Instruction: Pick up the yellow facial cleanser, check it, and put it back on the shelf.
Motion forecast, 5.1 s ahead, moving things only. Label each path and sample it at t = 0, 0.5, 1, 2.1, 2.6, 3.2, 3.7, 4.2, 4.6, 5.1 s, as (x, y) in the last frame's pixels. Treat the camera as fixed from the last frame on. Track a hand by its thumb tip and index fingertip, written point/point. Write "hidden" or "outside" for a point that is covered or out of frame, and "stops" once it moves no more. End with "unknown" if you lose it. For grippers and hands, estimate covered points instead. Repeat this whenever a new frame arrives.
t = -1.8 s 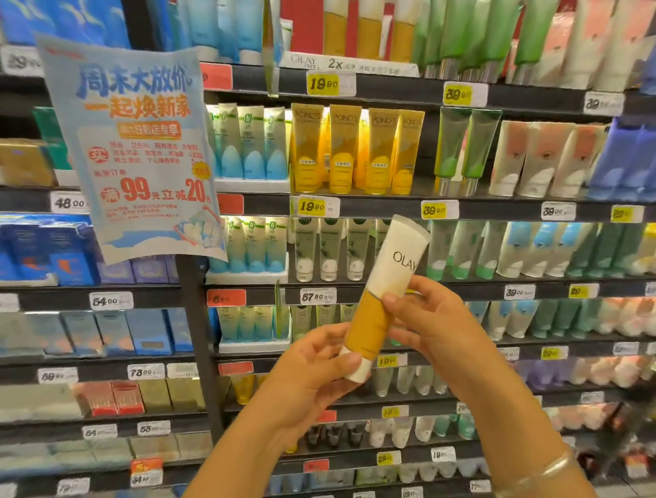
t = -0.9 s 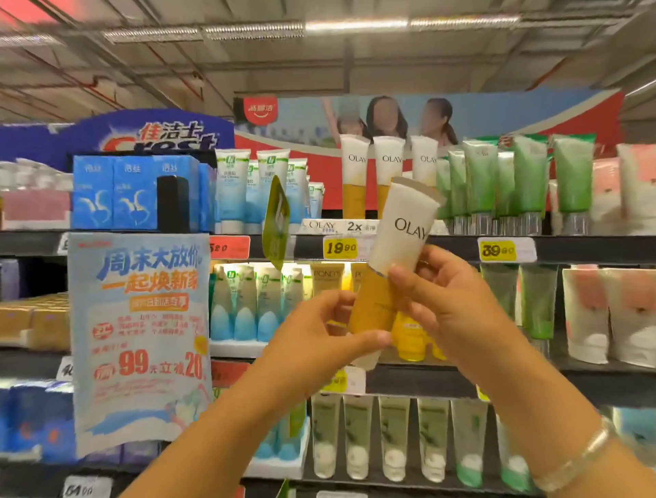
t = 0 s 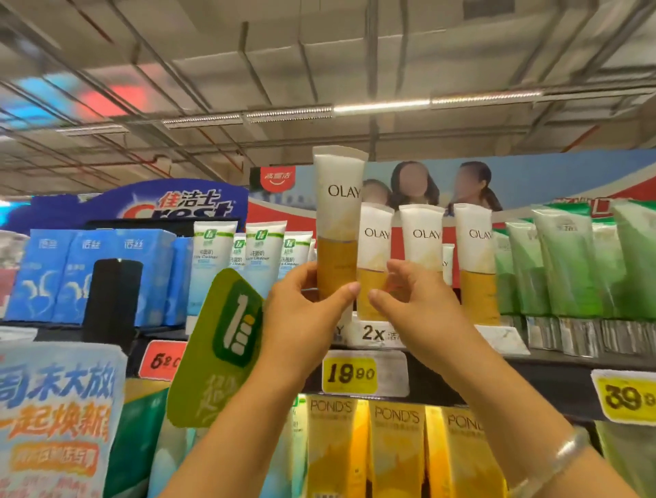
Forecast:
white and yellow Olay cleanser tube: (337, 238) (319, 246) (320, 258) (323, 266) stops
white and yellow Olay cleanser tube: (374, 265) (374, 265) (369, 266) (367, 229) (430, 301) outside outside hidden hidden hidden
left hand: (360, 278)/(348, 268) (338, 275)/(332, 275) (327, 294)/(325, 299) (330, 291)/(316, 290) (366, 380)/(370, 369) outside unknown
right hand: (367, 280)/(374, 250) (355, 286)/(386, 241) (350, 292)/(377, 276) (349, 252)/(377, 218) (390, 331)/(413, 294) outside unknown

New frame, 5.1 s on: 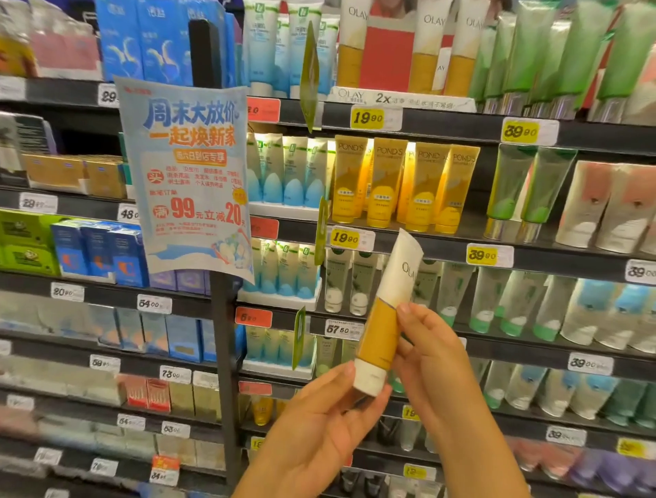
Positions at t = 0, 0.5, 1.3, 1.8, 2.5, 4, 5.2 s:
white and yellow Olay cleanser tube: (388, 310) (426, 321) (435, 312) (445, 314) (449, 314) (431, 327) (376, 346)
left hand: (364, 376)/(387, 367) (397, 379)/(414, 366) (420, 363)/(447, 368) (427, 367)/(427, 356) (428, 359)/(442, 351) (414, 384)/(395, 355) (358, 381)/(380, 375)
right hand: (397, 307)/(384, 303) (425, 315)/(403, 305) (446, 310)/(424, 304) (449, 308)/(426, 306) (465, 308)/(432, 292) (445, 334)/(417, 310) (385, 328)/(373, 326)

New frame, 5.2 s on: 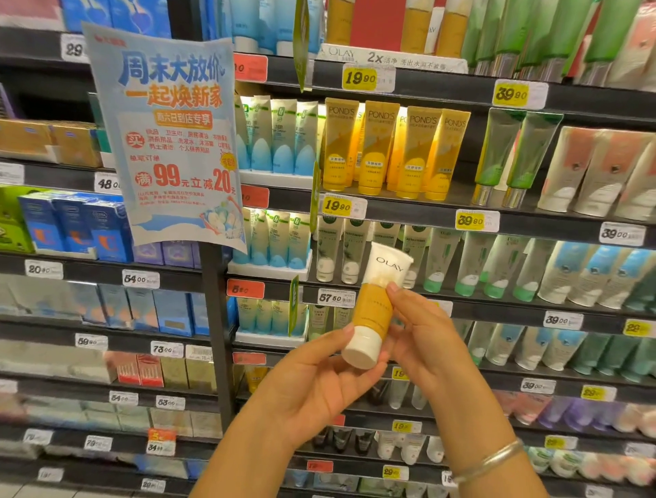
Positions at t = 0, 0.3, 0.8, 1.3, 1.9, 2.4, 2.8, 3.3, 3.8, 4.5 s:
white and yellow Olay cleanser tube: (376, 303) (371, 281) (410, 211) (459, 96) outside outside outside (377, 1) (375, 1) (377, 8)
white and yellow Olay cleanser tube: (415, 23) (415, 23) (415, 23) (415, 23) (415, 23) (415, 23) (415, 23) (413, 14) (413, 14) outside
left hand: (362, 334)/(381, 329) (346, 331)/(357, 325) (421, 269)/(397, 244) (464, 152)/(446, 125) (442, 43)/(424, 24) (403, 11)/outside (393, 25)/(378, 22) (381, 38)/(371, 25) (391, 25)/(373, 5) (390, 35)/(377, 29)
right hand: (383, 287)/(371, 286) (375, 276)/(373, 261) (416, 213)/(421, 187) (464, 94)/(478, 66) outside (410, 25)/(419, 23) (403, 43)/(430, 5) (400, 41)/(426, 13) (400, 38)/(421, 22) outside

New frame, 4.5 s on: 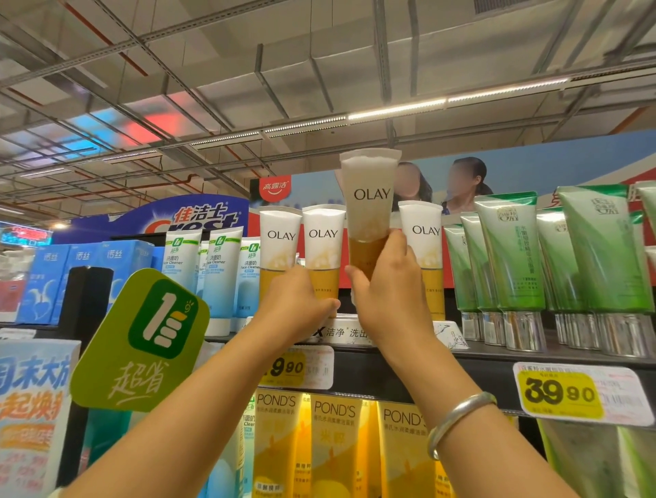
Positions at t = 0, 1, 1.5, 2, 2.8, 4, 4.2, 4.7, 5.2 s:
white and yellow Olay cleanser tube: (369, 236) outside outside outside hidden hidden hidden hidden hidden
left hand: (340, 294)/(326, 288) outside outside unknown
right hand: (347, 259)/(376, 226) outside outside outside unknown

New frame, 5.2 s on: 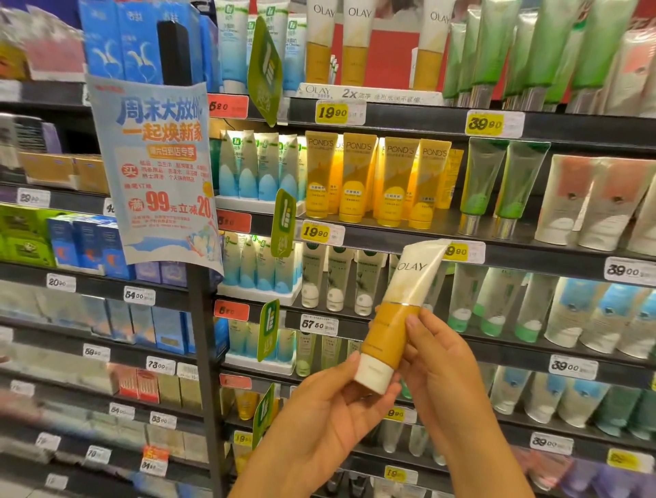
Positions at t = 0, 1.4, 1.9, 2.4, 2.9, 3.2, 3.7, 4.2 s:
white and yellow Olay cleanser tube: (398, 313) (392, 326) (392, 322) (418, 336) (474, 365) (509, 348) (513, 240) (455, 97)
left hand: (370, 363)/(395, 368) (362, 381)/(353, 341) (359, 376)/(352, 344) (383, 381)/(401, 381) (438, 392)/(464, 403) (464, 385)/(485, 392) (472, 313)/(451, 286) (444, 172)/(429, 153)
right hand: (406, 319)/(385, 304) (399, 333)/(381, 317) (408, 328)/(387, 307) (427, 335)/(406, 320) (454, 345)/(425, 344) (472, 327)/(452, 328) (485, 251)/(462, 231) (451, 118)/(440, 101)

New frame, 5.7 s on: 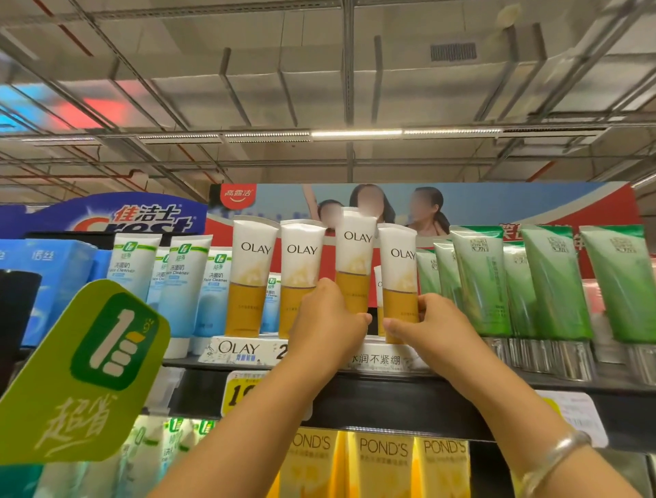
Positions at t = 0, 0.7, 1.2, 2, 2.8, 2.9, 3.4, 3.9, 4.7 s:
white and yellow Olay cleanser tube: (354, 272) (350, 287) (349, 287) (354, 322) stops
white and yellow Olay cleanser tube: (400, 287) (400, 289) (438, 245) hidden hidden hidden hidden hidden hidden
right hand: (379, 317)/(394, 314) (382, 320)/(392, 322) (398, 282)/(425, 255) unknown

